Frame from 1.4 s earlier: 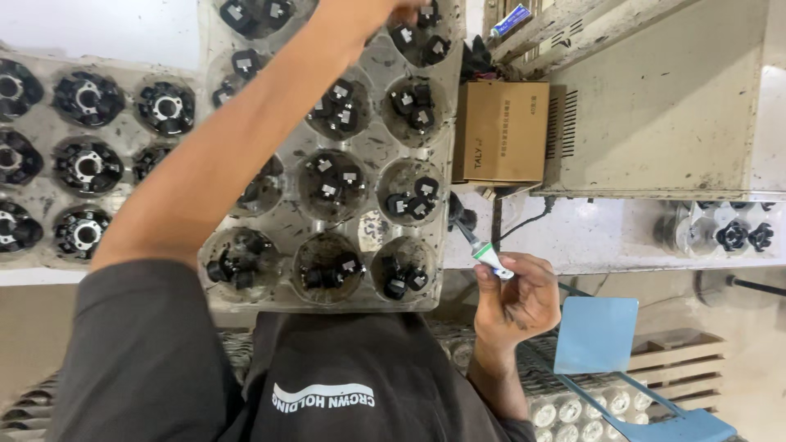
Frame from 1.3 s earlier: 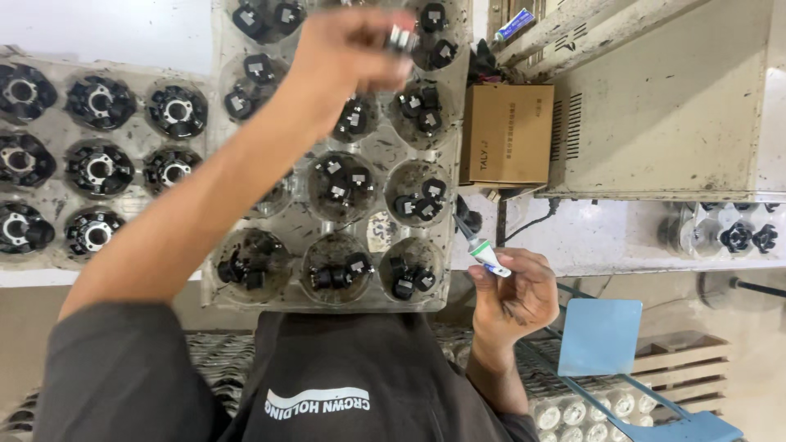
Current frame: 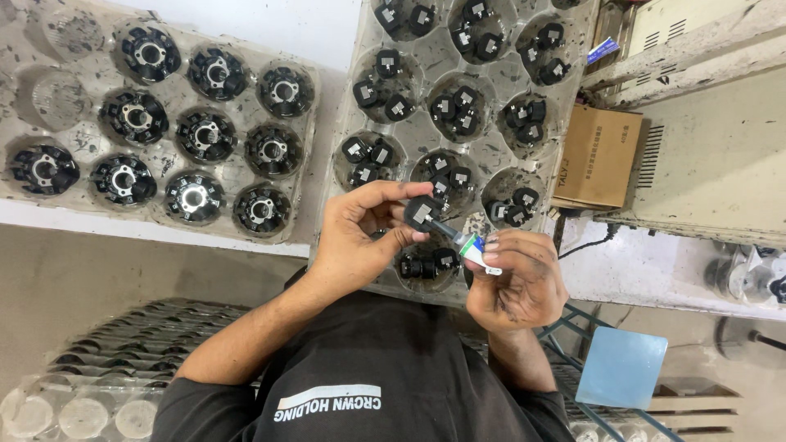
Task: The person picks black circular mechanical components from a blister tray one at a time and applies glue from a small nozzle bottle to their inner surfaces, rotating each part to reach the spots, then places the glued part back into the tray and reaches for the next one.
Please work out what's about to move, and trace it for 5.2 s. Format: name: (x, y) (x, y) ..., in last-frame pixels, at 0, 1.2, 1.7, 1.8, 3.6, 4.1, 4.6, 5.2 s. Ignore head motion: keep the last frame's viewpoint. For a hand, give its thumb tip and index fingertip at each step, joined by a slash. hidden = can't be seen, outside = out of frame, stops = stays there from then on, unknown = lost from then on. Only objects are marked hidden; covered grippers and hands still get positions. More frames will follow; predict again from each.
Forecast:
small glue tube with nozzle: (472, 248) (499, 264) (494, 249) (493, 249) (625, 275) (619, 283) (584, 267) (531, 273)
small black bobbin with metal tab: (422, 214) (443, 232) (445, 233) (444, 232) hidden hidden hidden hidden
left hand: (418, 230)/(426, 190) (435, 247)/(446, 214) stops
right hand: (473, 247)/(493, 255) (491, 270)/(521, 270) (488, 249)/(515, 253) (488, 249)/(515, 253) (619, 278)/(646, 280) (615, 288)/(638, 289) (580, 274)/(606, 272) (525, 279)/(552, 280)

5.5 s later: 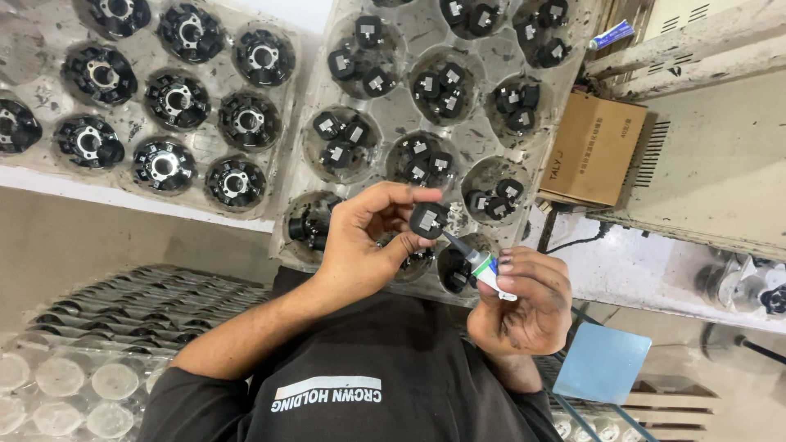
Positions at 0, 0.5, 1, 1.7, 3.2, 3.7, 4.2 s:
small glue tube with nozzle: (486, 269) (456, 256) (444, 255) (442, 248) (583, 293) (662, 314) (662, 300)
small black bobbin with metal tab: (427, 220) (406, 218) (395, 211) (407, 231) hidden hidden hidden
left hand: (425, 235)/(431, 196) (402, 236)/(413, 190) (399, 233)/(404, 184) (394, 243)/(409, 212) unknown
right hand: (477, 274)/(505, 278) (452, 255)/(475, 265) (437, 253)/(462, 261) (438, 252)/(467, 257) (586, 298)/(604, 310) (667, 319)/(679, 331) (665, 306)/(680, 312)

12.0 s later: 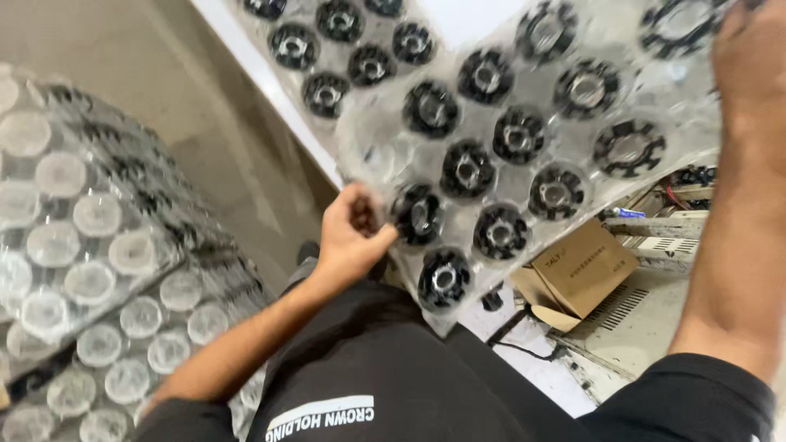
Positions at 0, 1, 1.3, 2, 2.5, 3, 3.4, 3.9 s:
small glue tube with nozzle: hidden (512, 214) (519, 221) (379, 142) (307, 85) (306, 74) (306, 67) (313, 54)
clear blister tray of black stators: (528, 141) (504, 168) (498, 163) stops
black circular stator: (431, 109) (431, 109) (433, 125) (336, 8) outside outside outside outside
left hand: (389, 225)/(378, 198) (442, 163)/(430, 129) (423, 146)/(419, 124) outside/(365, 1) outside outside outside outside
right hand: (739, 28)/(755, 23) (529, 205)/(533, 186) (506, 226)/(534, 216) (370, 149)/(390, 154) (307, 88)/(318, 95) (321, 86)/(314, 75) (319, 74)/(313, 71) (304, 56)/(320, 60)

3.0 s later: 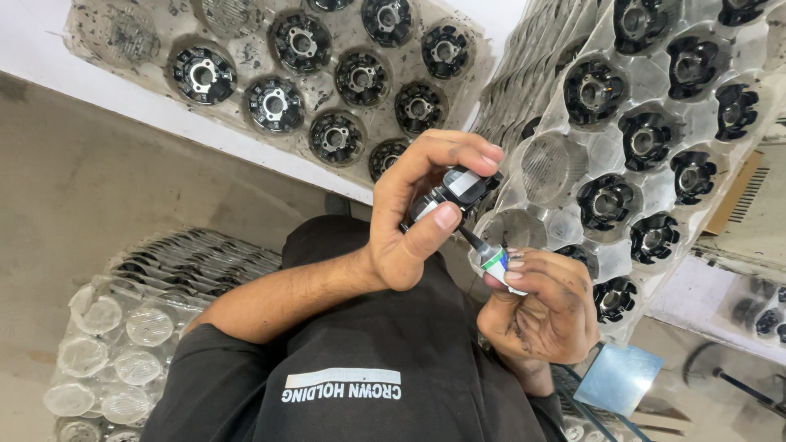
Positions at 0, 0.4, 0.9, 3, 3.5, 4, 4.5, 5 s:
small glue tube with nozzle: (494, 260) (492, 255) (502, 247) (659, 303) (690, 340) (646, 321) (554, 294) (530, 281)
black circular stator: (450, 196) (444, 183) (426, 181) hidden hidden hidden hidden hidden
black circular stator: (575, 262) (575, 262) (575, 262) (575, 262) (575, 262) (626, 278) (541, 222) (511, 216)
left hand: (450, 211)/(475, 173) (434, 196)/(460, 159) (384, 159)/(428, 139) (402, 93)/(388, 87) (538, 295)/(544, 273) (574, 327)/(580, 248) (516, 231)/(543, 198) (503, 221)/(528, 201)
right hand: (510, 260)/(520, 273) (505, 253)/(516, 268) (487, 248)/(525, 261) (659, 308)/(685, 324) (688, 344)/(708, 360) (642, 328)/(663, 335) (549, 292)/(575, 304) (530, 275)/(549, 291)

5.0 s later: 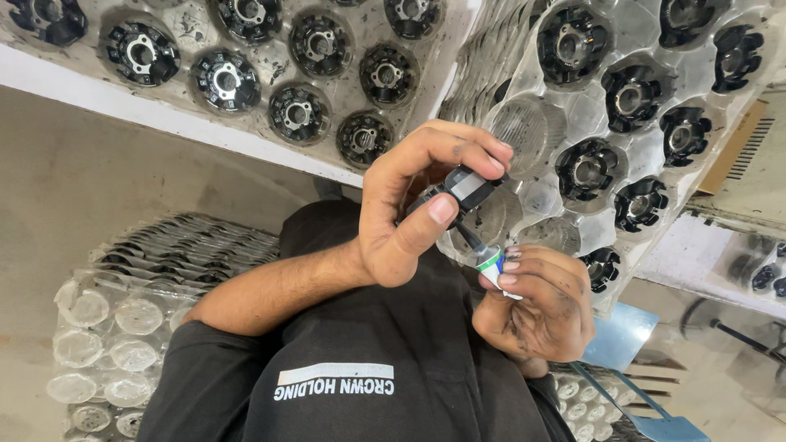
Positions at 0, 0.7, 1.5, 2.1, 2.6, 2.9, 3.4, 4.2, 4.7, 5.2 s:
small glue tube with nozzle: (491, 263) (501, 263) (502, 250) (567, 263) (683, 305) (689, 332) (638, 303) (531, 276) (528, 271) (536, 270)
black circular stator: (454, 196) (440, 187) (441, 182) (295, 69) outside outside outside outside outside hidden
black circular stator: (588, 169) (588, 169) (588, 169) (588, 169) (588, 169) (588, 169) (606, 257) (528, 210) (516, 198) (494, 192)
left hand: (445, 203)/(477, 177) (406, 176)/(442, 145) (399, 137)/(453, 130) unknown
right hand: (493, 256)/(510, 274) (497, 259)/(523, 275) (501, 243)/(518, 258) (561, 252)/(592, 271) (672, 305)/(707, 332) (689, 333)/(709, 361) (622, 306)/(660, 315) (530, 269)/(549, 286) (530, 262)/(546, 283) (532, 266)/(555, 283)

